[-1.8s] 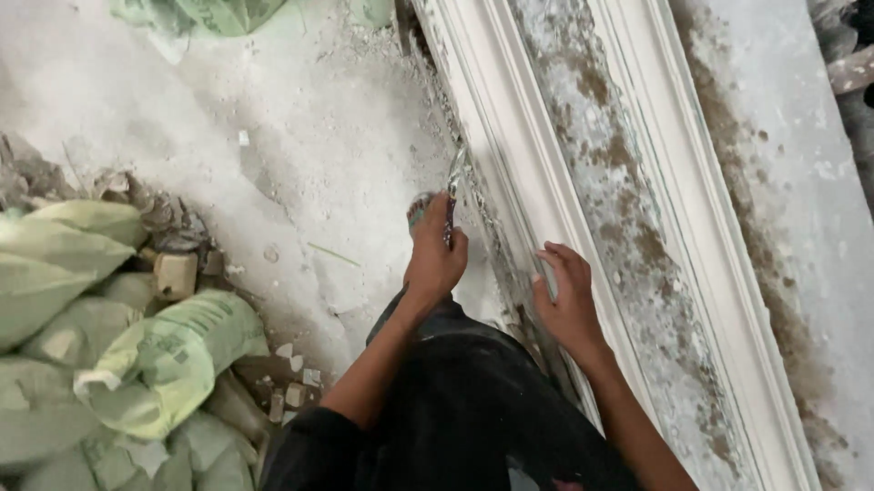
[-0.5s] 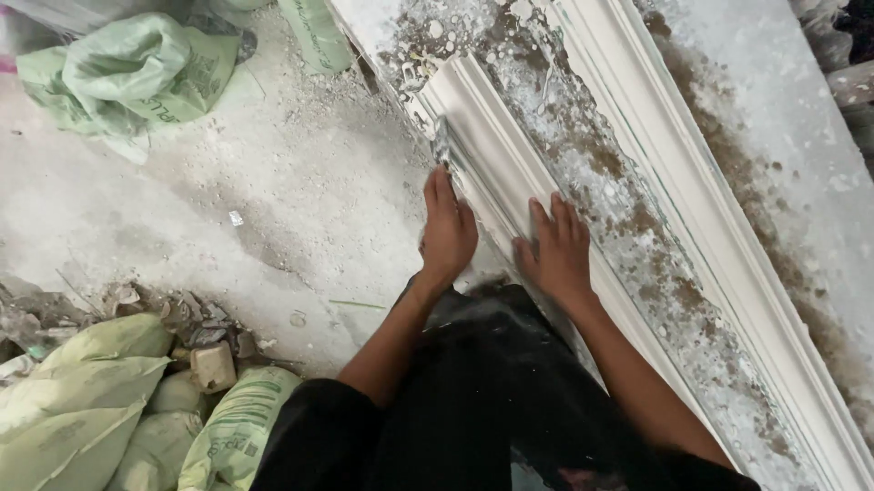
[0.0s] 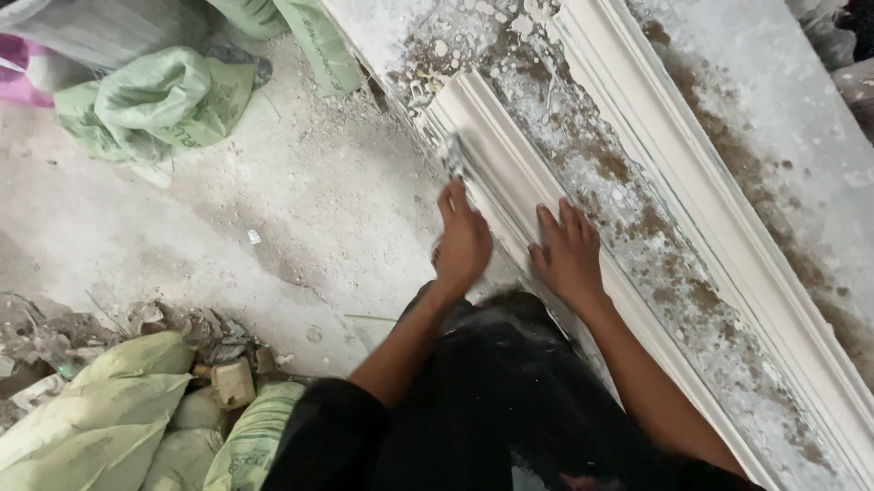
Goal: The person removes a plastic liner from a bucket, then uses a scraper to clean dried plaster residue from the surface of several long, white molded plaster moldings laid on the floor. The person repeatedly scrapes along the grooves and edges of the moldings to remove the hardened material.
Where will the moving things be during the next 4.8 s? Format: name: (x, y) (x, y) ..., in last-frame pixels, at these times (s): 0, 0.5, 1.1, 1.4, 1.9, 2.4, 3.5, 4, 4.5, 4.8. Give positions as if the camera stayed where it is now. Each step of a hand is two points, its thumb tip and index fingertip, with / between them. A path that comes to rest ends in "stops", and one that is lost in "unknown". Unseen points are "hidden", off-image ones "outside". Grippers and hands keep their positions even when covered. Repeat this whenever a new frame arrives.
metal scraper with dark handle: (455, 169) (455, 155) outside outside outside (428, 29) (473, 129) (492, 131) (436, 59) (475, 124)
left hand: (476, 212)/(455, 180) (473, 201)/(454, 165) (368, 16)/outside outside outside (387, 50)/(409, 18) (428, 120)/(447, 125) (456, 128)/(471, 133) (393, 47)/(413, 59) (433, 116)/(455, 123)
right hand: (533, 247)/(545, 206) (537, 242)/(552, 206) (552, 292)/(572, 275) (502, 241)/(519, 229) (492, 248)/(511, 240) (465, 244)/(487, 242) (453, 225)/(470, 223) (454, 217)/(469, 217) (453, 217)/(469, 212) (468, 222)/(480, 217)

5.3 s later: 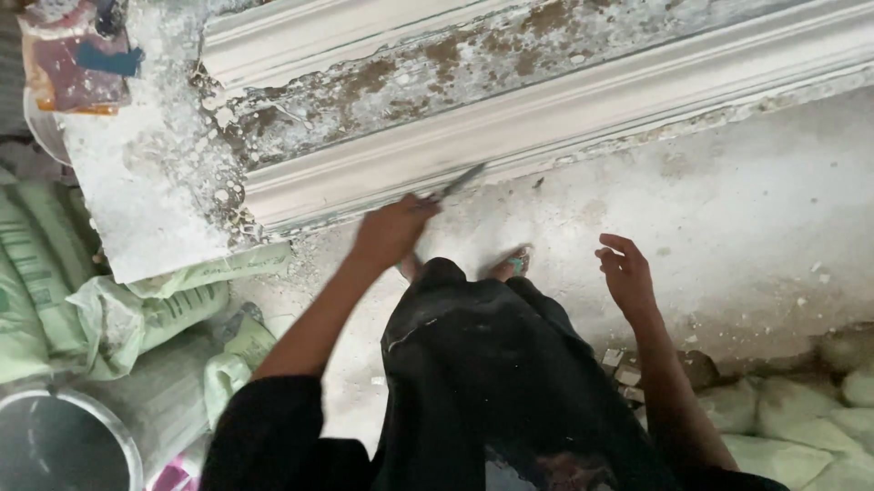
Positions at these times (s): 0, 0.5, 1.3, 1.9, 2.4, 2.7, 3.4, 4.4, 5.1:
metal scraper with dark handle: (448, 190) (457, 201) (419, 193) (487, 166) (659, 148) (706, 141) (778, 135) outside (804, 176)
left hand: (420, 224)/(437, 210) (433, 230)/(444, 222) (398, 222)/(410, 213) (464, 191)/(478, 184) (633, 177)/(644, 169) (670, 173)/(682, 165) (753, 166)/(750, 163) outside (779, 206)/(789, 196)
right hand: (601, 252)/(601, 237) (598, 245)/(594, 231) (561, 256)/(561, 244) (564, 268)/(565, 258) (654, 265)/(652, 250) (735, 266)/(729, 252) (743, 266)/(741, 254) outside outside

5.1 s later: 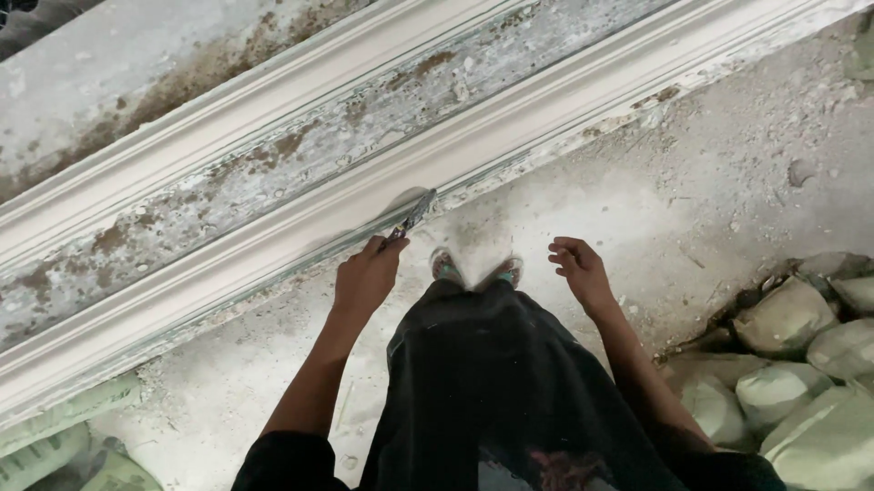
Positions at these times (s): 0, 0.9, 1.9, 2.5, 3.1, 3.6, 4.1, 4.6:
metal scraper with dark handle: (408, 222) (379, 236) (612, 128) (440, 206) (624, 136) (489, 192) (596, 149) (691, 116)
left hand: (392, 256)/(404, 242) (366, 275)/(377, 259) (594, 158)/(605, 145) (426, 238)/(434, 227) (606, 169)/(621, 154) (477, 227)/(485, 216) (582, 183)/(586, 172) (668, 154)/(677, 141)
right hand: (563, 252)/(557, 243) (543, 267)/(539, 258) (640, 238)/(631, 232) (655, 227)/(645, 219) (640, 229)/(632, 219) (623, 240)/(614, 234) (661, 247)/(653, 239) (732, 234)/(722, 225)

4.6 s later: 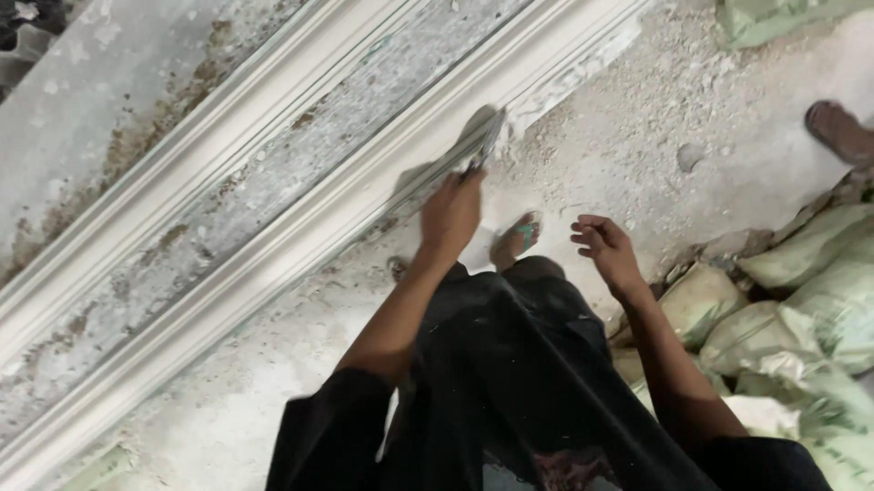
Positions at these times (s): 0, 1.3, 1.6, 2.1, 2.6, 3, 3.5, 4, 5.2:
metal scraper with dark handle: (485, 147) (474, 174) (476, 176) (510, 179) (565, 155) (567, 101) (490, 118) (482, 102) (532, 194)
left hand: (474, 189)/(481, 173) (466, 206)/(477, 191) (467, 208)/(473, 195) (496, 212)/(502, 201) (554, 184)/(560, 174) (552, 123)/(549, 82) (469, 135)/(472, 130) (474, 104)/(476, 106) (528, 224)/(532, 212)
right hand: (585, 231)/(578, 222) (573, 238)/(567, 230) (562, 233)/(555, 226) (581, 229)/(572, 223) (582, 228)/(575, 219) (618, 276)/(608, 270) (603, 264)/(594, 258) (615, 266)/(606, 259) (586, 278)/(577, 270)

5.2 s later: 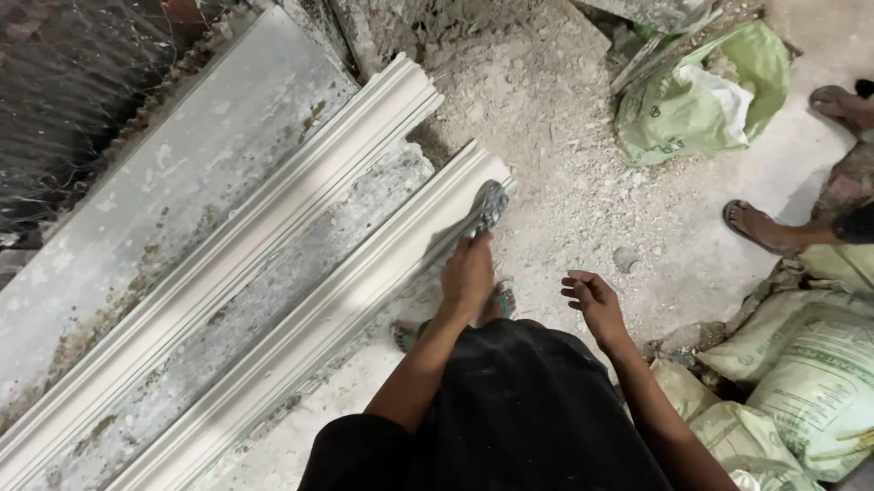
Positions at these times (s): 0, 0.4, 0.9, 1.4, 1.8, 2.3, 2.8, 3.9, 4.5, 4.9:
metal scraper with dark handle: (485, 215) (470, 233) (528, 222) (496, 242) (508, 259) (494, 296) (487, 301) (464, 276) (449, 251) (459, 275)
left hand: (486, 247)/(490, 234) (466, 262)/(470, 249) (512, 251)/(508, 216) (475, 276)/(478, 265) (496, 321)/(487, 284) (364, 310)/(357, 297) (367, 302)/(356, 287) (372, 302)/(357, 286) (359, 301)/(345, 287) (365, 298)/(349, 283)
right hand: (579, 283)/(570, 275) (577, 291)/(570, 283) (573, 290)/(569, 278) (490, 273)/(478, 259) (511, 289)/(498, 279) (515, 315)/(504, 295) (490, 314)/(484, 296) (469, 287)/(467, 276) (457, 258)/(461, 250) (469, 287)/(470, 276)

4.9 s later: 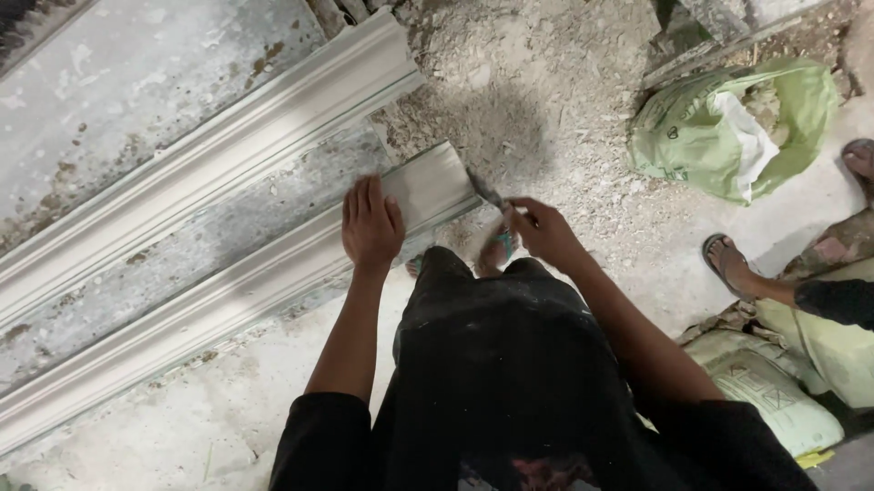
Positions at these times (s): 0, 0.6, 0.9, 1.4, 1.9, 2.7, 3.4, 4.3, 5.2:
metal scraper with dark handle: (498, 202) (510, 203) (527, 208) (519, 166) (514, 159) (442, 68) (406, 19) (462, 85) (523, 123)
left hand: (390, 196)/(376, 175) (398, 194)/(385, 171) (399, 194)/(386, 173) (401, 192)/(386, 170) (397, 190)/(384, 166) (388, 194)/(372, 173) (384, 193)/(367, 170) (412, 183)/(396, 159) (413, 165)/(389, 139)
right hand: (509, 217)/(508, 207) (525, 214)/(516, 209) (547, 216)/(534, 215) (535, 177)/(522, 169) (525, 180)/(517, 167) (458, 86)/(457, 66) (423, 36)/(424, 26) (465, 95)/(466, 69) (536, 137)/(546, 146)

